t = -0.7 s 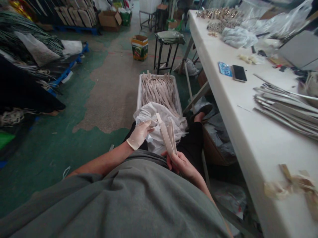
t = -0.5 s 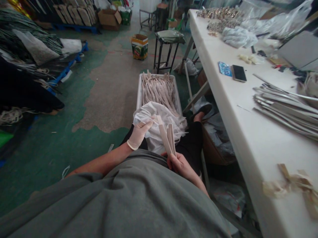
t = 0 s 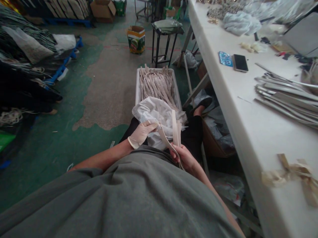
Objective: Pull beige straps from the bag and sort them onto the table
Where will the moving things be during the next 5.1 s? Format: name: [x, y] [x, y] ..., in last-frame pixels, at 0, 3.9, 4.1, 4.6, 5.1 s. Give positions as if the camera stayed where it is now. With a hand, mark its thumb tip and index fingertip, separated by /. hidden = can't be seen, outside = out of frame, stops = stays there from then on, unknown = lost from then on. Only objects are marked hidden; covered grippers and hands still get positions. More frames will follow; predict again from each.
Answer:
bunch of beige straps: [176, 138] [155, 128] [150, 121] [150, 135] [197, 120]
single beige strap: [166, 141] [150, 138] [143, 129] [138, 129] [161, 134]
left hand: [158, 123]/[158, 125] [145, 127]/[146, 128] [146, 127]/[149, 131] [143, 130]/[150, 132] [123, 120]/[132, 121]
right hand: [171, 145]/[170, 150] [148, 134]/[152, 136] [147, 133]/[152, 139] [151, 135]/[146, 133] [173, 133]/[172, 136]

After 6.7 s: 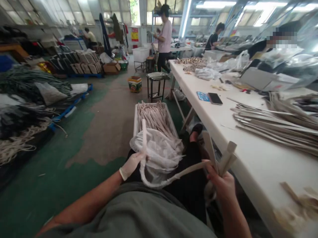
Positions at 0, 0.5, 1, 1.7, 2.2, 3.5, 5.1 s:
bunch of beige straps: [219, 162] [205, 153] [188, 151] [189, 151] [164, 146] [172, 145] hidden
single beige strap: [159, 184] [165, 142] hidden hidden hidden hidden hidden
left hand: [146, 153]/[149, 158] [148, 109]/[150, 116] [163, 149]/[156, 152] [157, 147]/[156, 147] [157, 156]/[158, 155] [161, 166]/[157, 170] [144, 150]/[145, 153]
right hand: [207, 164]/[206, 164] [197, 157]/[196, 162] [179, 157]/[177, 159] [178, 157]/[173, 157] [161, 157]/[158, 150] [162, 152]/[158, 153] unknown

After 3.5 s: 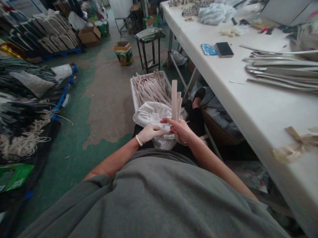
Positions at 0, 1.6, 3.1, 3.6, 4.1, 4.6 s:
bunch of beige straps: [176, 111] hidden [169, 137] [170, 136] [168, 137] [166, 134]
thin translucent white sleeve: [158, 127] [156, 125] [130, 122] [125, 123] [130, 124] [136, 126]
left hand: [167, 133]/[164, 137] [148, 121]/[149, 124] [144, 121]/[143, 124] [146, 122]/[146, 124] [146, 123]/[145, 126] [155, 129]/[156, 131]

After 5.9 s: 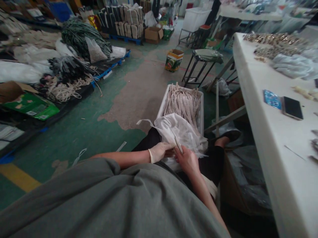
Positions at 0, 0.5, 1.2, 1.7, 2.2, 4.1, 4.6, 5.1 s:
bunch of beige straps: [178, 145] [187, 151] [186, 151] hidden hidden hidden hidden [231, 189]
single beige strap: [172, 144] [177, 149] [175, 146] [172, 154] [164, 163] [181, 152] [192, 110] hidden
thin translucent white sleeve: [152, 124] [154, 130] [161, 134] [161, 142] [155, 156] [176, 137] hidden hidden
left hand: [174, 142]/[174, 146] [174, 138]/[173, 141] [182, 150]/[182, 155] [146, 119]/[151, 119] [187, 139]/[187, 143] [182, 118]/[182, 120] unknown
right hand: [178, 151]/[179, 160] [181, 157]/[181, 166] [184, 154]/[180, 150] unknown

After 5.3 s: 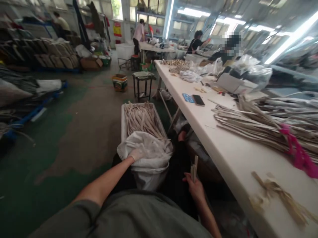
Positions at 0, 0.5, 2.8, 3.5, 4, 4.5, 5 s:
bunch of beige straps: [194, 171] [195, 167] [152, 143] [152, 143] [151, 147] [150, 152] [147, 156]
thin translucent white sleeve: hidden hidden [142, 157] [137, 154] [115, 141] [101, 159] [109, 166]
left hand: [145, 155]/[144, 153] [141, 144]/[142, 144] [144, 161]/[146, 163] [147, 170]/[147, 170] [121, 147]/[122, 149] [129, 154]/[132, 154] [133, 154]/[135, 156]
right hand: [187, 172]/[185, 173] [185, 171]/[183, 171] [142, 154]/[146, 156] [144, 152]/[146, 153] unknown

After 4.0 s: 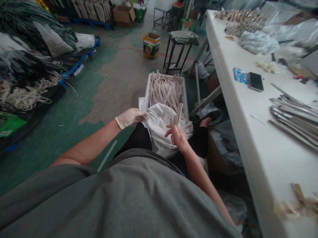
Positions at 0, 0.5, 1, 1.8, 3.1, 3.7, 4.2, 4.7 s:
bunch of beige straps: [175, 122] [173, 126] [169, 129] [172, 126] [169, 130] [172, 128] [169, 129] [166, 129]
thin translucent white sleeve: [142, 106] [128, 118] [133, 126] [136, 132] [138, 131] [139, 131] [146, 134] [141, 134]
left hand: [147, 112]/[147, 115] [152, 121]/[155, 122] [156, 123]/[157, 125] [164, 129]/[165, 129] [161, 128]/[162, 132] [165, 137]/[163, 140] [164, 143]/[163, 147] unknown

